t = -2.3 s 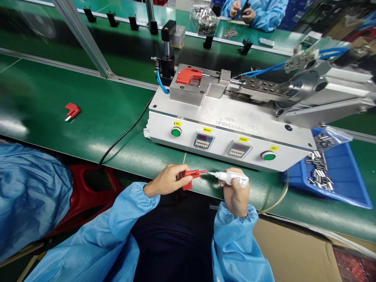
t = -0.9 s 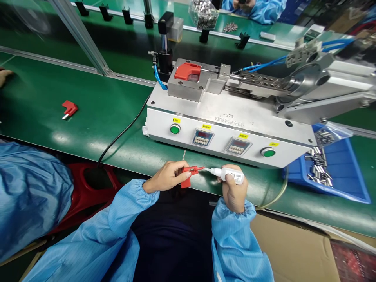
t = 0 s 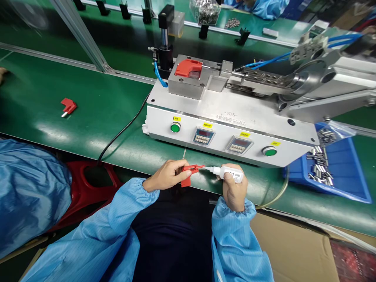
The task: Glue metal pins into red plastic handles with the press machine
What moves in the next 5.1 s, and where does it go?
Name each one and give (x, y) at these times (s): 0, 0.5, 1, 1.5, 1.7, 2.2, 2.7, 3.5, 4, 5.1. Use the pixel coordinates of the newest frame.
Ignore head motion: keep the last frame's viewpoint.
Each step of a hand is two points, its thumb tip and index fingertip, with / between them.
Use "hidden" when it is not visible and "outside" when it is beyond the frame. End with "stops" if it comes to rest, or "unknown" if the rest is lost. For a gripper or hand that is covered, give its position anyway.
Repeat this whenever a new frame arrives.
red plastic handle: (187, 173) (188, 173) (188, 176) (188, 179) (188, 179) (188, 179) (190, 177) (190, 172) (190, 173) (184, 166)
red plastic handle: (187, 67) (187, 67) (187, 67) (187, 67) (187, 67) (187, 67) (187, 67) (187, 67) (187, 67) (197, 95)
small metal pin: hidden hidden hidden hidden hidden (341, 166) (354, 133) (214, 61) (214, 61) hidden
left hand: (191, 170)/(187, 175) (192, 170)/(187, 174) (191, 172)/(185, 176) (192, 174)/(184, 179) (193, 175)/(185, 179) (193, 175)/(186, 179) (195, 173)/(188, 178) (194, 169)/(189, 173) (194, 170)/(187, 172) (186, 160)/(189, 162)
right hand: (224, 169)/(222, 167) (225, 169)/(223, 167) (220, 177)/(223, 171) (319, 172)/(312, 169) (324, 158)/(327, 162) (323, 166)/(338, 170) (360, 127)/(349, 127) (221, 60)/(215, 64) (220, 61)/(212, 66) (208, 91)/(204, 91)

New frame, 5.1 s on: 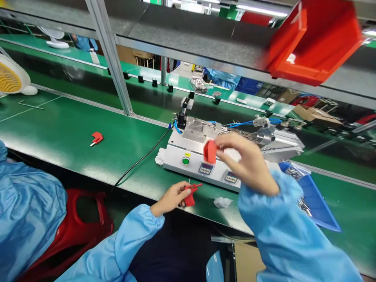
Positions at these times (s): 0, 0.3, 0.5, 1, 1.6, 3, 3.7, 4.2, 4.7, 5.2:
red plastic handle: (190, 193) (182, 185) (178, 181) (180, 160) (203, 125) (195, 126) stops
red plastic handle: (210, 151) (185, 217) (182, 214) (182, 203) (186, 195) (186, 194) (186, 194) (187, 193) (190, 193) (190, 194)
left hand: (192, 188)/(192, 191) (188, 183)/(187, 183) (188, 181)/(185, 178) (187, 165)/(187, 154) (201, 125)/(199, 123) (184, 162)/(181, 162) (183, 160)/(181, 160) (186, 198)/(188, 189) (187, 194)/(189, 190) (185, 172)/(183, 171)
right hand: (213, 148)/(210, 147) (190, 212)/(187, 211) (186, 208)/(184, 206) (191, 196)/(187, 200) (194, 191)/(191, 194) (254, 182)/(252, 180) (253, 181)/(257, 181) (237, 196)/(236, 200) (234, 195)/(233, 199) (248, 190)/(256, 183)

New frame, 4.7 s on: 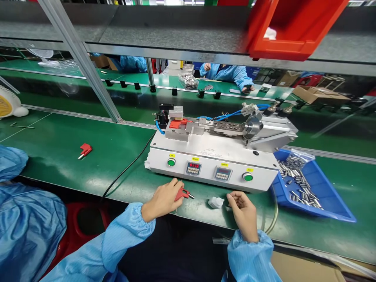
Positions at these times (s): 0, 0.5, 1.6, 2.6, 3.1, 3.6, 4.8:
small metal pin: (192, 197) (192, 196) (192, 196) (188, 200) (174, 179) (174, 178) (177, 184)
left hand: (179, 196)/(182, 190) (171, 173)/(170, 172) (170, 163)/(165, 173) (177, 199)/(181, 190) (179, 190)/(186, 188) (179, 189)/(186, 188) (180, 193)/(185, 187)
right hand: (226, 191)/(228, 196) (240, 183)/(250, 175) (246, 174)/(250, 175) (227, 188)/(229, 193) stops

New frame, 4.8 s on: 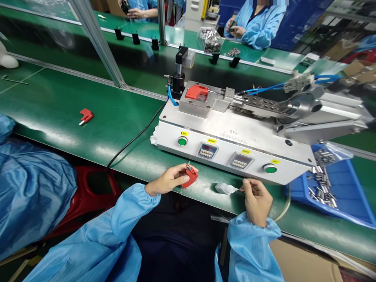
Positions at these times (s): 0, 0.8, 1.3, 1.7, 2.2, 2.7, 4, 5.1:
red plastic handle: (190, 177) (187, 177) (183, 181) (187, 180) (188, 179) (188, 178) (192, 174) (190, 174)
small metal pin: (189, 168) (191, 168) (192, 169) (196, 168) (197, 169) (198, 168) (194, 160) (191, 160)
left hand: (191, 177)/(196, 171) (191, 179)/(194, 171) (192, 182)/(184, 176) (193, 181)/(193, 174) (193, 182)/(193, 172) (192, 182)/(194, 173) (190, 183)/(195, 160) (191, 182)/(193, 166)
right hand: (242, 176)/(242, 181) (242, 176)/(242, 181) (241, 176)/(242, 181) (242, 176)/(242, 181) (243, 176)/(242, 181) (242, 176)/(243, 182) (242, 176)/(242, 181) (242, 193)/(240, 179)

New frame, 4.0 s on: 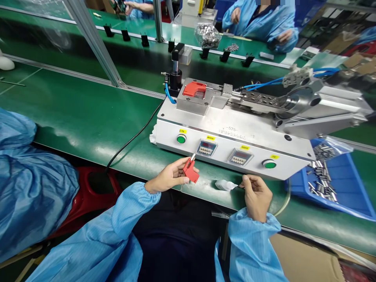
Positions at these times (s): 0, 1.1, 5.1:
red plastic handle: (191, 171) (190, 170) (96, 123)
small metal pin: (193, 157) (190, 156) (100, 116)
left hand: (190, 180)/(194, 158) (191, 179)/(193, 163) (192, 198)/(198, 194)
right hand: (242, 172)/(242, 177) (242, 189)/(240, 175) unknown

